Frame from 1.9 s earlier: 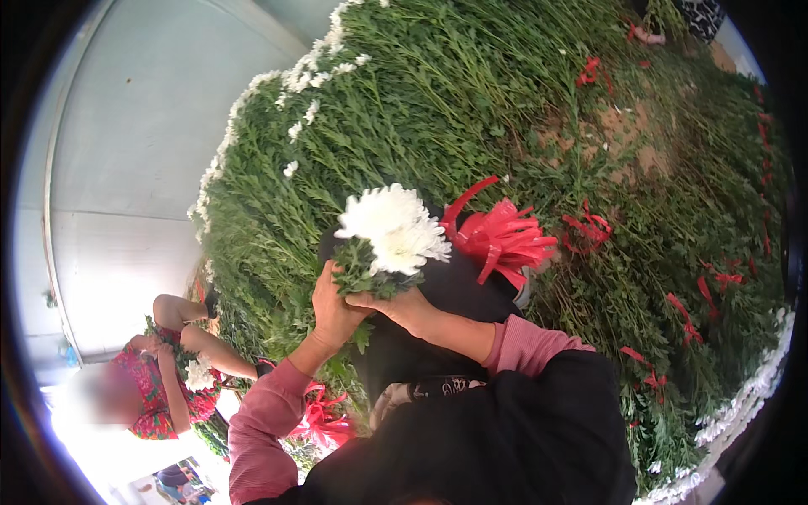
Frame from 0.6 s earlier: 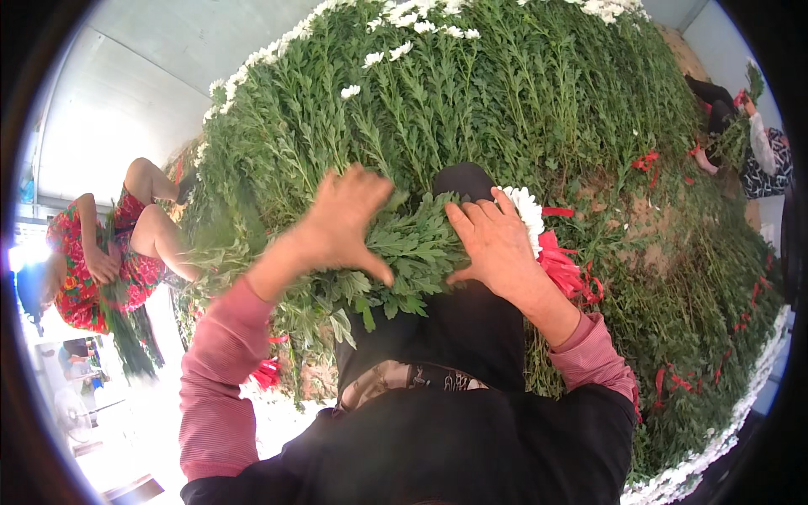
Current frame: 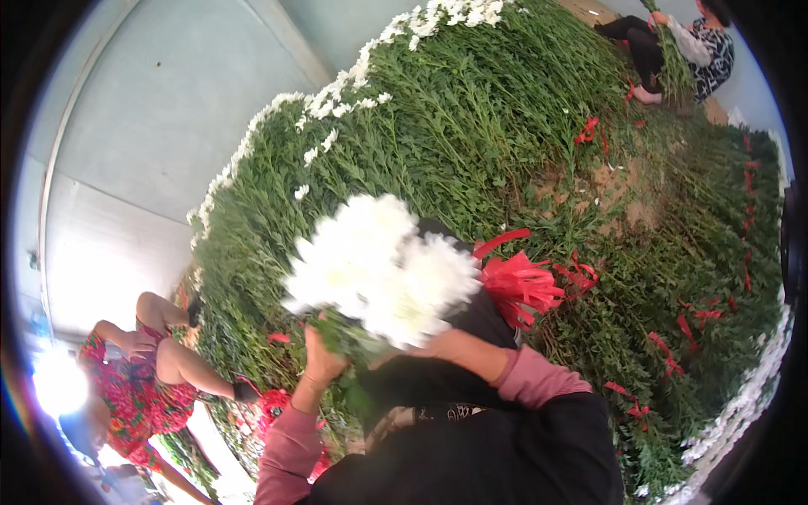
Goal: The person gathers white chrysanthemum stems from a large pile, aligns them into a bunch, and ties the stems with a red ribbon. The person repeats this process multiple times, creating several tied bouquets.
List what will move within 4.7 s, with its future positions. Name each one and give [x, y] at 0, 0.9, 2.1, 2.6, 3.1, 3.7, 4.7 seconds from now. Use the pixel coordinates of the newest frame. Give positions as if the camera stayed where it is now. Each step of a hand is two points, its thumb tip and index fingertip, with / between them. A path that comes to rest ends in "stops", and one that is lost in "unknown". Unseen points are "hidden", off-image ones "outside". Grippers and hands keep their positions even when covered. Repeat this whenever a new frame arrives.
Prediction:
bunch of white chrysanthemums: [364, 309] [288, 287] [249, 301] [283, 290] [328, 271] [295, 274] [224, 313]
red ribbon: [579, 275] [579, 275] [498, 192] [363, 251] [388, 253] [414, 241] [322, 279]
left hand: [361, 347]/[351, 323] [316, 336]/[310, 328] [276, 351]/[299, 315] [301, 329]/[341, 277] [346, 299]/[379, 277] [314, 285]/[328, 290] [254, 296]/[268, 284]
right hand: [370, 359]/[364, 307] [550, 264]/[545, 267] [485, 147]/[470, 163] [367, 175]/[344, 183] [408, 175]/[387, 170] [503, 203]/[497, 208] [349, 256]/[357, 257]

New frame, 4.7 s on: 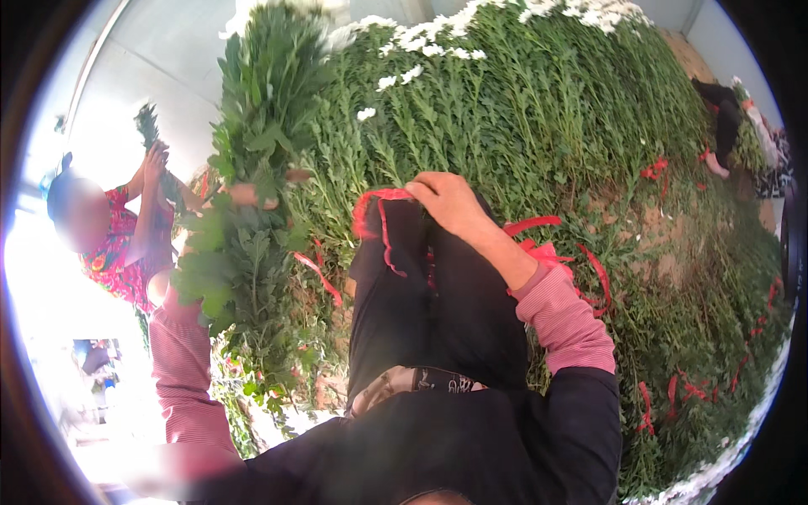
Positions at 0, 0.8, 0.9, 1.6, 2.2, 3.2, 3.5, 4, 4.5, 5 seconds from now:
bunch of white chrysanthemums: [252, 202] [357, 186] [372, 191] [421, 263] [426, 254] stops
red ribbon: [379, 198] [417, 230] [418, 238] [460, 228] [434, 211] [430, 219] [426, 220] [426, 236] stops
left hand: [296, 192]/[312, 186] [377, 207]/[367, 182] [391, 219]/[376, 188] [471, 267]/[460, 220] [460, 250]/[456, 235] [429, 204]/[443, 223] [416, 206]/[431, 218] [425, 225]/[425, 212] [425, 225]/[425, 214] [423, 203]/[423, 227]
right hand: [409, 187]/[414, 191] [424, 232]/[433, 233] [432, 249]/[443, 248] [475, 241]/[483, 262] [413, 219]/[442, 219] [442, 210]/[447, 196] [434, 243]/[440, 234] [441, 231]/[441, 228] [449, 226]/[446, 219] [455, 274]/[466, 269]

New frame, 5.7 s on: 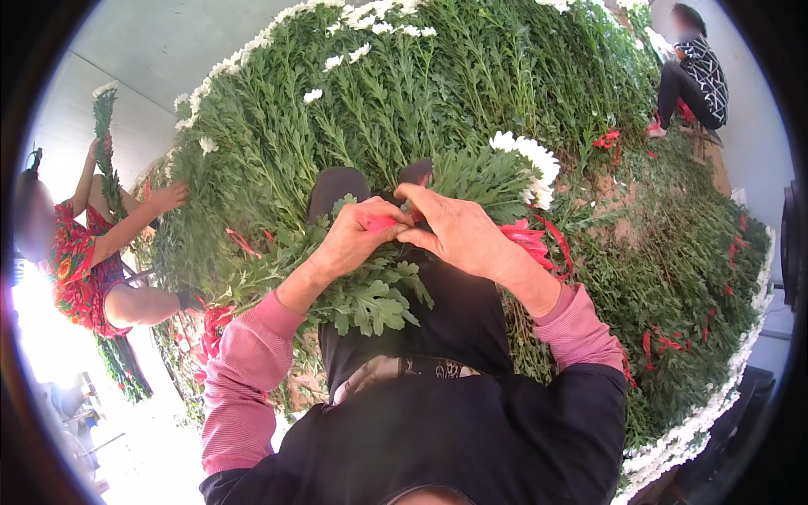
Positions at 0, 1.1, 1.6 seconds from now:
red ribbon: [385, 222] [398, 227] [405, 226]
left hand: [403, 229]/[408, 225] [397, 209]/[393, 199] [382, 236]/[379, 235]
right hand: [407, 232]/[415, 219] [412, 216]/[410, 201] [428, 207]/[431, 196]

